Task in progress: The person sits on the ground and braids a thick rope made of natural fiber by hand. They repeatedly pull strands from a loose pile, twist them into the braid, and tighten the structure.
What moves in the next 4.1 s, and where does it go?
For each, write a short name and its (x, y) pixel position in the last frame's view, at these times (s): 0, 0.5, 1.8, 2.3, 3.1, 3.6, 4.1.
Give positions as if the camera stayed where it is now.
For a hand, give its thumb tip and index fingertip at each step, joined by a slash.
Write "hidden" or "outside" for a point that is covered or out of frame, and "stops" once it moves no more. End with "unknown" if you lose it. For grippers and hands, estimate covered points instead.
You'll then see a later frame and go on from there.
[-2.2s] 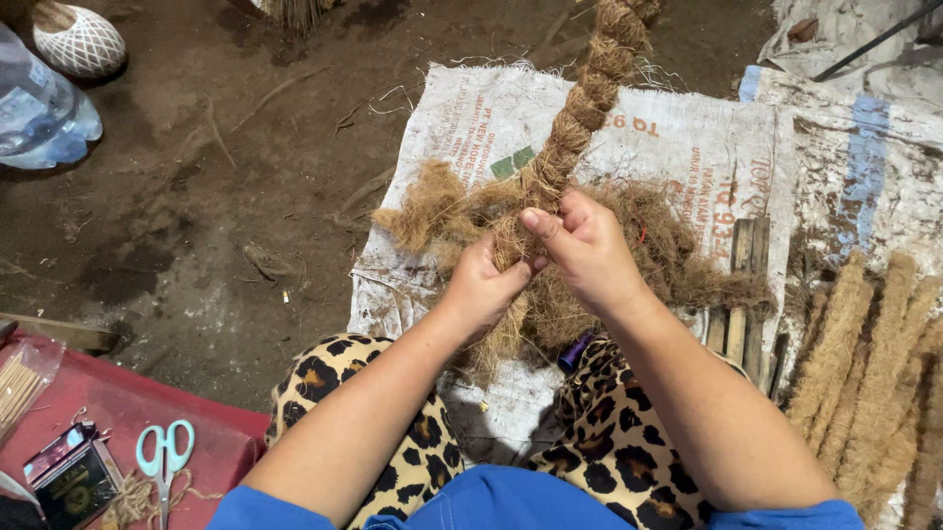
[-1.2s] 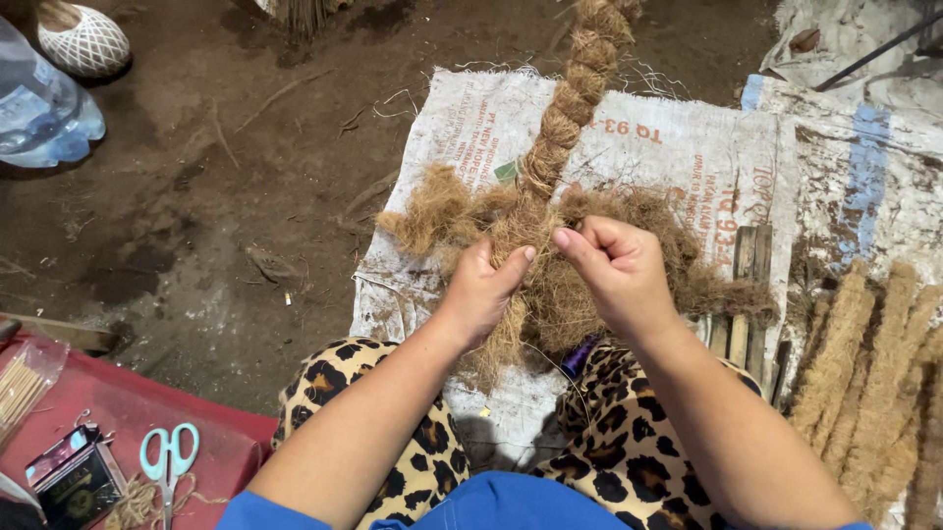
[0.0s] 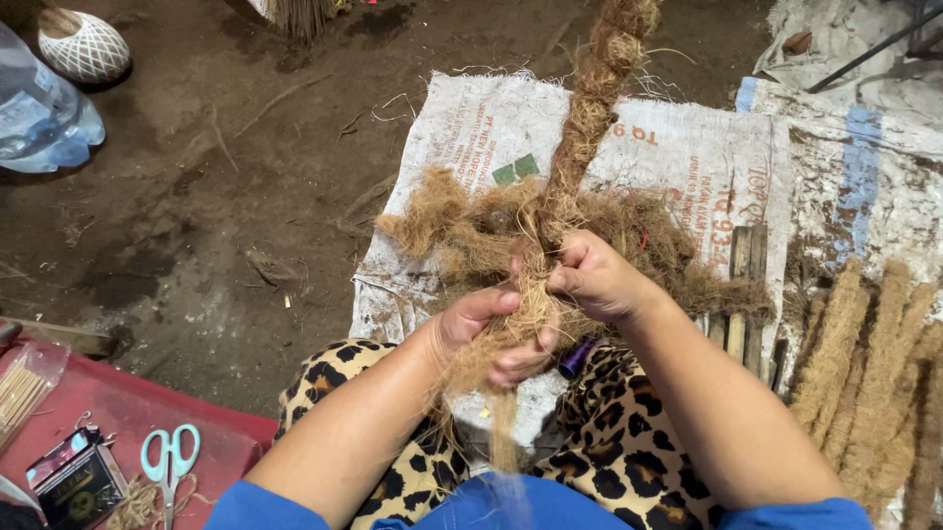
thick braided coir fiber rope: (561, 188) (571, 179) (567, 179) (553, 179) (546, 179) (542, 183) (538, 183)
left hand: (518, 299)/(536, 345) (498, 242)/(523, 234) (510, 274)/(531, 234) (505, 263)/(506, 233) (527, 247)/(483, 244) (516, 250)/(502, 238) (506, 259)/(517, 295)
right hand: (554, 285)/(526, 273) (548, 245)/(550, 232) (540, 240)/(552, 228) (517, 262)/(530, 219) (519, 263)/(552, 247) (553, 249)/(596, 284) (545, 250)/(572, 277)

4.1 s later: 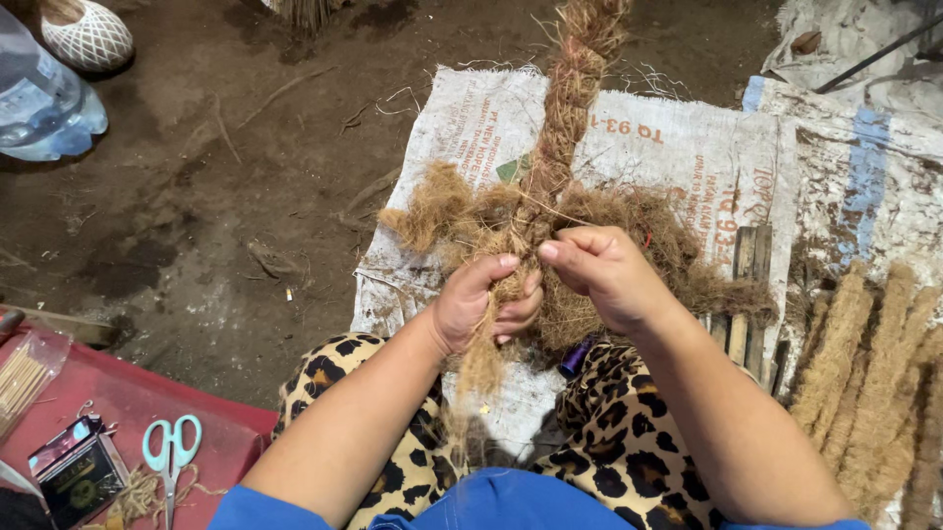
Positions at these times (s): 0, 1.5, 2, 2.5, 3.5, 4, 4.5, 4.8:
thick braided coir fiber rope: (544, 183) (576, 178) (554, 175) (548, 175) (557, 181) (564, 186) (561, 186) (575, 183)
left hand: (511, 258)/(521, 294) (534, 259)/(528, 232) (522, 241)/(517, 220) (519, 246)/(515, 226) (539, 284)/(526, 258) (521, 305)/(508, 312) (531, 294)/(568, 308) (543, 269)/(535, 229)
right hand: (550, 250)/(576, 277) (538, 246)/(583, 259) (559, 250)/(576, 275) (562, 251)/(595, 280) (557, 263)/(587, 288) (546, 274)/(554, 268) (552, 270)/(556, 275) (557, 237)/(577, 244)

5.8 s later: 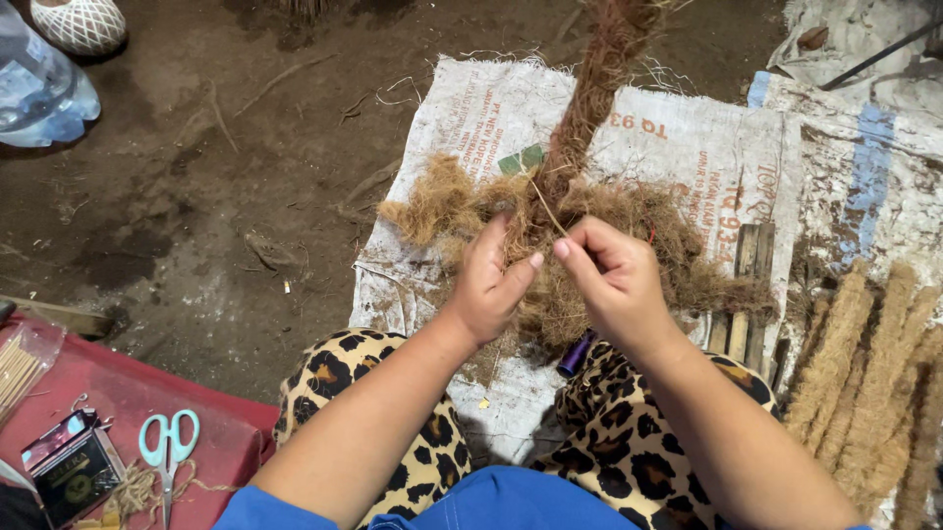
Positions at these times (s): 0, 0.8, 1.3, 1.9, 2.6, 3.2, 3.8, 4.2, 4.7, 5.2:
thick braided coir fiber rope: (560, 168) (537, 174) (553, 172) (599, 198) (606, 194) (578, 174) (554, 173) (537, 173) (549, 180) (576, 188)
left hand: (541, 254)/(528, 209) (520, 245)/(542, 251) (514, 258)/(546, 287) (508, 278)/(542, 330) (540, 263)/(540, 253) (539, 270)/(541, 239) (543, 260)/(549, 233) (534, 264)/(536, 248) (534, 290)/(541, 284) (534, 311)/(536, 321)
right hand: (559, 244)/(566, 262) (547, 255)/(551, 282) (550, 251)/(555, 261) (549, 290)/(544, 291) (582, 262)/(637, 271) (550, 238)/(573, 240) (558, 266)/(570, 283) (562, 253)/(552, 272) (551, 255)/(562, 283) (555, 271)/(593, 262)

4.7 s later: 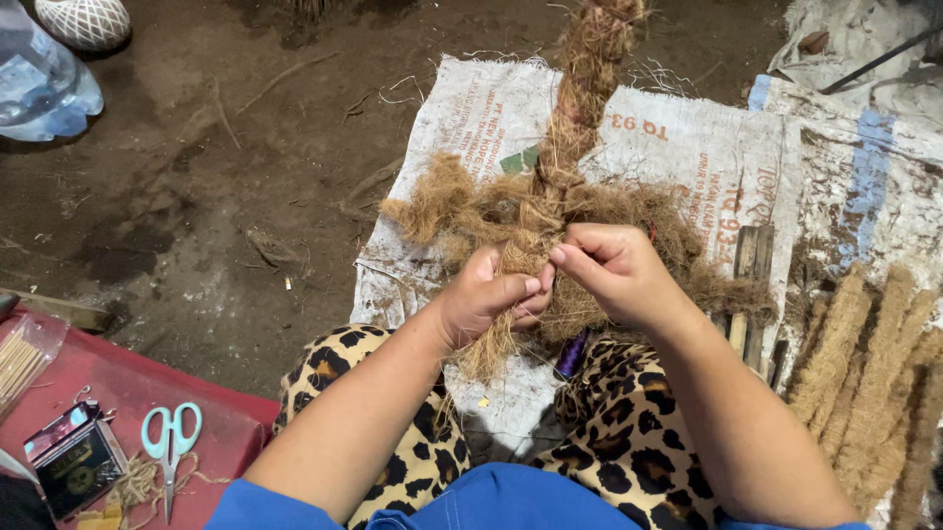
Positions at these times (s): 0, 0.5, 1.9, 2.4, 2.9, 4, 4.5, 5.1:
thick braided coir fiber rope: (553, 177) (578, 185) (591, 174) (574, 168) (578, 171) (590, 178) (589, 175) (555, 171)
left hand: (536, 286)/(542, 280) (536, 306)/(538, 316) (550, 247)/(549, 231) (542, 241)/(522, 217) (536, 243)/(554, 239) (539, 232)/(577, 255) (558, 256)/(549, 219) (540, 249)/(540, 226)
right hand: (553, 251)/(563, 279) (557, 267)/(594, 259) (560, 237)/(600, 239) (563, 250)/(576, 272) (565, 245)/(584, 267) (567, 259)/(568, 244) (563, 238)/(581, 236) (559, 248)/(581, 270)

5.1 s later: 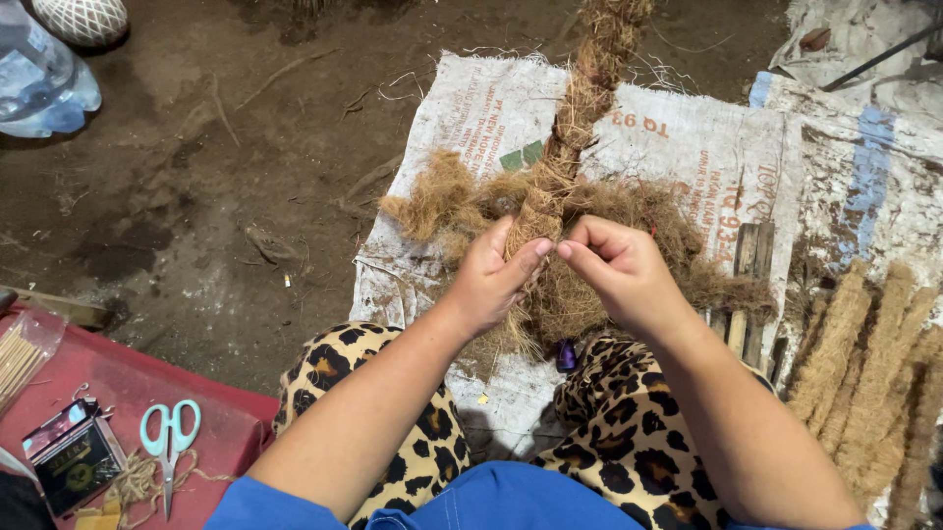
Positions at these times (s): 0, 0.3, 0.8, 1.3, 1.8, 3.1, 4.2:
thick braided coir fiber rope: (556, 171) (562, 168) (607, 181) (596, 176) (590, 173) (553, 168) (585, 169)
left hand: (541, 249)/(540, 225) (552, 239)/(520, 202) (528, 265)/(540, 308) (551, 273)/(572, 287) (547, 264)/(558, 246) (506, 241)/(529, 202) (548, 247)/(543, 217)
right hand: (560, 248)/(582, 270) (562, 251)/(587, 273) (563, 277)/(590, 285) (569, 269)/(584, 275) (543, 245)/(571, 234) (546, 247)/(585, 273) (558, 238)/(581, 241)

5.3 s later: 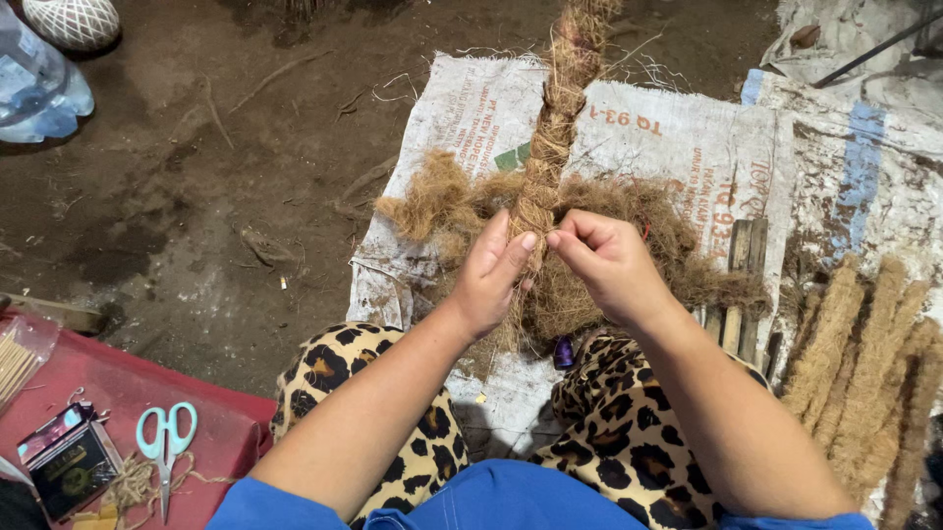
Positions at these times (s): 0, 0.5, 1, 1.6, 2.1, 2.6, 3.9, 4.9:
thick braided coir fiber rope: (545, 165) (570, 173) (600, 173) (571, 164) (549, 172) (560, 202) (656, 196) (661, 130)
left hand: (531, 236)/(539, 215) (516, 249)/(539, 265) (522, 248)/(560, 264) (541, 247)/(533, 220) (534, 238)/(538, 242) (525, 247)/(558, 281) (478, 263)/(471, 270) (433, 279)/(426, 286)
right hand: (552, 237)/(571, 260) (540, 260)/(552, 258) (560, 266)/(559, 274) (547, 239)/(570, 227) (553, 240)/(564, 255) (576, 251)/(571, 233) (650, 223)/(660, 231) (618, 201)/(662, 218)

